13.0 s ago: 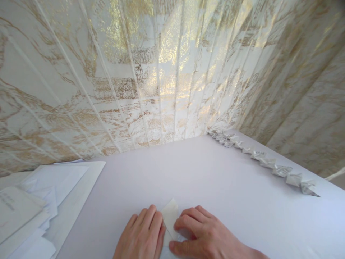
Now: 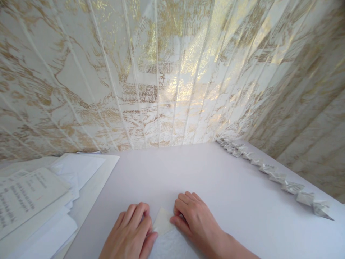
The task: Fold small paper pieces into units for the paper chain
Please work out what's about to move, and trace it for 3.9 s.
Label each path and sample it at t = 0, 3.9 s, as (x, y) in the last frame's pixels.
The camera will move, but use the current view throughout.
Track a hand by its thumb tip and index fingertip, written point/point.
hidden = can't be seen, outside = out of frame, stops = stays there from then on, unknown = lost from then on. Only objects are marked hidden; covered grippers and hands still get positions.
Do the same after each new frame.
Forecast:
right hand: (174, 217)/(178, 220) (167, 226)/(168, 233)

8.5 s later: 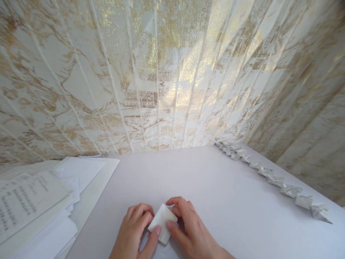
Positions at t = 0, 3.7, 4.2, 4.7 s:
small folded white paper: (163, 224) hidden (165, 220) (166, 231)
right hand: (171, 221)/(166, 209) (188, 233)/(178, 222) (173, 222)/(169, 227) (172, 220)/(174, 222)

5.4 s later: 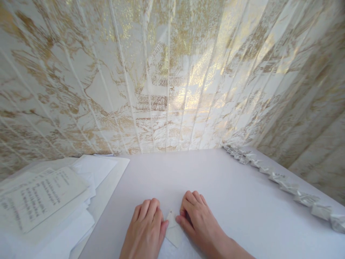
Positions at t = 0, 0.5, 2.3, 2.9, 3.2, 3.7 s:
small folded white paper: (172, 229) (172, 227) hidden (173, 228) (186, 205) (178, 218)
right hand: (181, 216)/(183, 220) (180, 214)/(182, 218) (191, 219)/(175, 209) (186, 219)/(180, 208) (186, 213)/(185, 210) (187, 220)/(183, 225)

